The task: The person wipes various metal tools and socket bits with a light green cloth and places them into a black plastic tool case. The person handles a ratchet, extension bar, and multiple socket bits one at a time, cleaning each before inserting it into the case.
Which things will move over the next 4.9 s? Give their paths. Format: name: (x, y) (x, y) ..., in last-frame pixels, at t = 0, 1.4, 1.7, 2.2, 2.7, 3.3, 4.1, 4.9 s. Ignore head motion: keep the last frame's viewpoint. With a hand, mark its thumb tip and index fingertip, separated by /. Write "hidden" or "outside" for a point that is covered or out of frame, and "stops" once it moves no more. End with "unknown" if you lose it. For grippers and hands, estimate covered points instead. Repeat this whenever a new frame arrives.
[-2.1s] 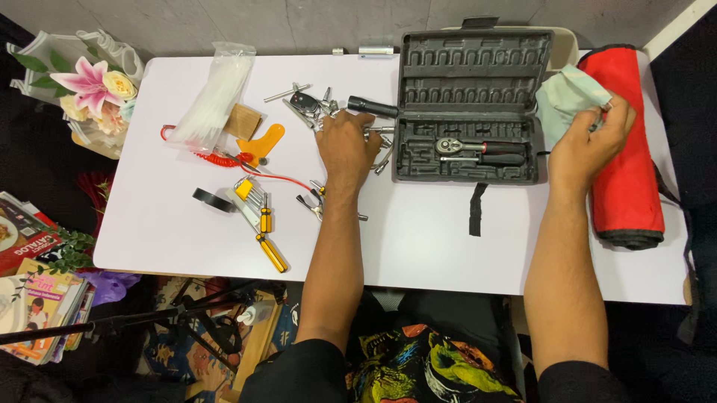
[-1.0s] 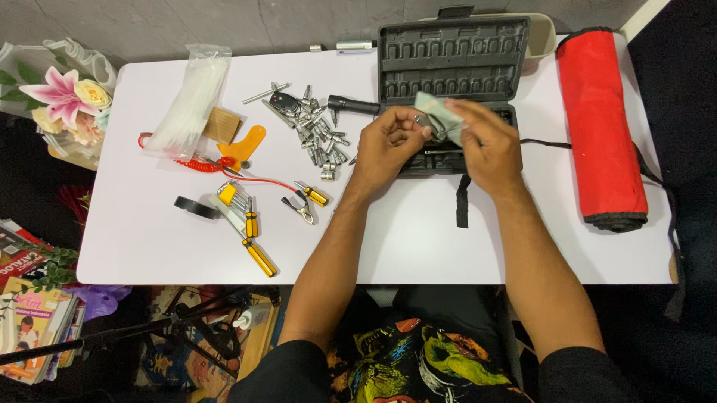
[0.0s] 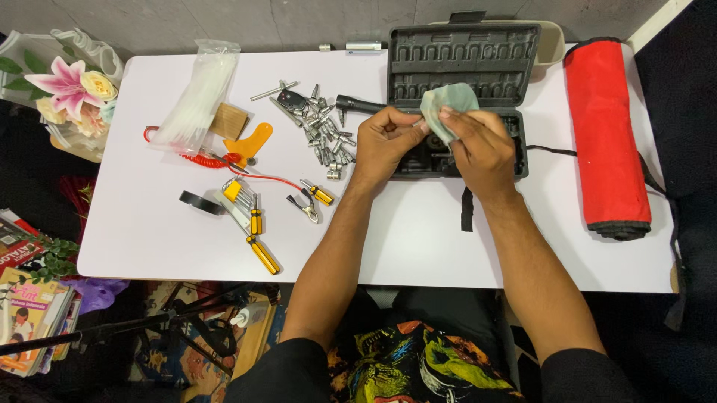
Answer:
light green cloth: (447, 109) (431, 125) (443, 113) (459, 109) (436, 117) (434, 121) (473, 110) (473, 113)
short chrome extension bar: (419, 124) hidden (420, 125) (409, 121) hidden hidden (419, 140) (414, 161)
left hand: (423, 127)/(419, 121) (422, 136)/(410, 116) (423, 131)/(415, 120) (407, 117)/(399, 90) (425, 133)/(430, 110) (426, 137)/(429, 110) (408, 142)/(413, 120) (405, 161)/(413, 129)
right hand: (455, 129)/(444, 111) (448, 141)/(429, 126) (457, 127)/(440, 119) (479, 133)/(466, 111) (445, 134)/(435, 115) (447, 137)/(430, 122) (488, 128)/(477, 96) (490, 127)/(480, 95)

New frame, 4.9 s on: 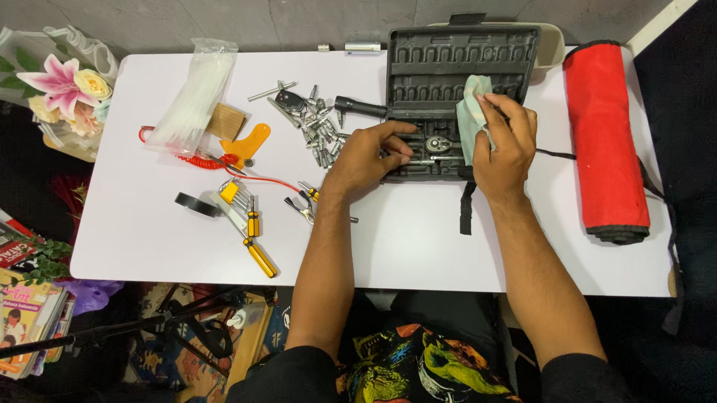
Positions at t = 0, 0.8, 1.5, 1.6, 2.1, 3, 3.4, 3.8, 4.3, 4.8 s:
light green cloth: (473, 114) (473, 113) (472, 114) (473, 113) (472, 112) (472, 114) (472, 114) (472, 114) (467, 109) (458, 111)
short chrome extension bar: (413, 162) (399, 125) (410, 154) (411, 150) (406, 154) (417, 163) stops
left hand: (404, 162)/(413, 130) (403, 135)/(406, 100) (413, 159)/(411, 151) (412, 154)/(408, 147) (399, 160)/(405, 148) (407, 167)/(406, 161) (404, 166)/(403, 161) (403, 167)/(401, 164) (409, 163)/(406, 161) (344, 118)/(341, 112)
right hand: (489, 129)/(479, 96) (490, 130)/(479, 96) (489, 130)/(478, 97) (490, 129)/(479, 96) (489, 129)/(479, 96) (489, 130)/(479, 98) (488, 130)/(477, 97) (488, 130)/(477, 97) (480, 129)/(468, 102) (471, 132)/(457, 112)

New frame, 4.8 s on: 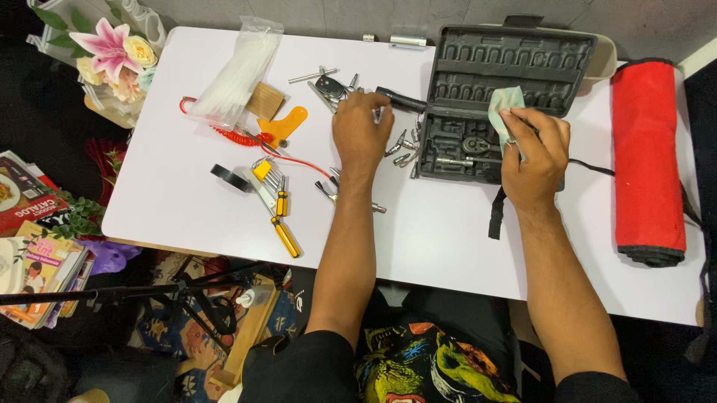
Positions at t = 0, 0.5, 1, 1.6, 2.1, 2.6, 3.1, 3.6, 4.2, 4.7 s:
light green cloth: (504, 112) (531, 118) (591, 115) (552, 105) (504, 110) (560, 115) (490, 125) (508, 112) (525, 113) (521, 114)
long chrome extension bar: (324, 100) (319, 103) (326, 105) (472, 104) (482, 133) (493, 112) (469, 121) (460, 121) (471, 125) (469, 126)
left hand: (387, 107)/(383, 102) (335, 114)/(336, 102) (336, 121)/(307, 97) (460, 128)/(461, 105) (481, 140)/(470, 115) (477, 134)/(474, 107) (477, 134)/(478, 119) (463, 126)/(457, 122) (467, 130)/(459, 128) (465, 121)/(456, 126)
right hand: (513, 134)/(504, 112) (544, 137)/(545, 104) (597, 132)/(619, 99) (557, 136)/(558, 102) (513, 133)/(501, 110) (573, 128)/(575, 96) (502, 145)/(493, 127) (518, 139)/(512, 115) (532, 133)/(529, 110) (532, 136)/(525, 108)

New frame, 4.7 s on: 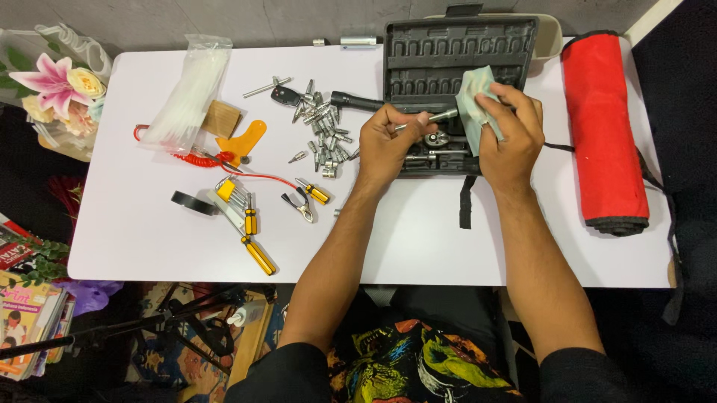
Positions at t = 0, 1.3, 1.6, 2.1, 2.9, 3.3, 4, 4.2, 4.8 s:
light green cloth: (475, 103) (480, 110) (446, 115) (486, 88) (478, 85) (456, 90) (520, 80) (513, 83) (507, 85)
long chrome extension bar: (427, 121) (424, 118) (411, 122) (427, 119) (433, 113) (426, 112) (444, 149) (450, 160) (452, 168)
left hand: (421, 116)/(413, 122) (416, 117)/(414, 116) (426, 119)/(421, 117) (415, 114)/(405, 116) (416, 112)/(408, 125) (416, 113)/(408, 123) (443, 146)/(422, 151) (453, 161)/(432, 162) (449, 172)/(448, 166)
right hand: (489, 124)/(478, 97) (481, 120)/(486, 110) (444, 134)/(453, 114) (491, 115)/(489, 83) (479, 113)/(467, 93) (468, 123)/(452, 100) (522, 111)/(524, 74) (520, 114)/(521, 77) (515, 117)/(511, 79)

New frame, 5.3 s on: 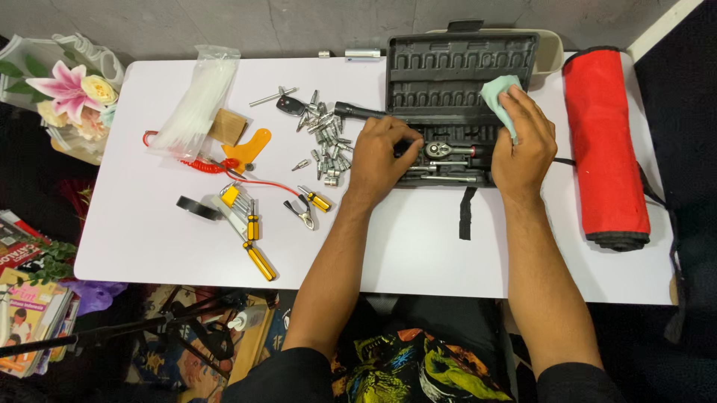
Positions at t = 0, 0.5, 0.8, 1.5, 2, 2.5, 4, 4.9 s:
light green cloth: (500, 100) (495, 103) (488, 105) (492, 105) (572, 95) (451, 116) (523, 100) (519, 102)
chrome sliding T-handle bar: (272, 96) (272, 96) (272, 96) (274, 86) (427, 94) (441, 137) (457, 130) (469, 148)
left hand: (419, 144)/(417, 139) (330, 115)/(326, 105) (296, 119)/(295, 108) (260, 108)/(263, 90) (427, 116)/(433, 96) (441, 136)/(445, 123) (448, 143)/(453, 126) (456, 154)/(466, 138)
right hand: (510, 129)/(503, 95) (508, 130)/(501, 97) (503, 132)/(493, 101) (506, 133)/(498, 100) (573, 117)/(584, 83) (468, 138)/(454, 117) (527, 125)/(517, 96) (524, 133)/(511, 105)

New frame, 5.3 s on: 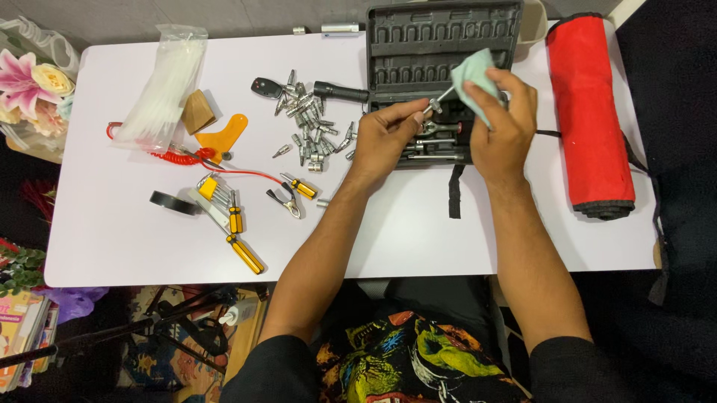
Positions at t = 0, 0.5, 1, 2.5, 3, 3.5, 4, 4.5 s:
light green cloth: (474, 82) (487, 77) (549, 65) (545, 64) (544, 64) (544, 65) (539, 65) (508, 72)
chrome sliding T-handle bar: (435, 104) (438, 109) (485, 141) (484, 148) (484, 145) (481, 150) (467, 147) (467, 147)
left hand: (421, 116)/(426, 101) (431, 123)/(441, 104) (458, 144)/(482, 133) (489, 156)/(477, 147) (486, 151)/(478, 138) (478, 148)/(475, 141) (441, 148)/(443, 143) (395, 104)/(395, 92)
right hand: (486, 106)/(467, 84) (497, 103)/(477, 80) (545, 100)/(544, 63) (542, 100)/(542, 63) (542, 99)/(541, 64) (543, 100)/(541, 64) (538, 99)/(535, 68) (517, 102)/(510, 70)

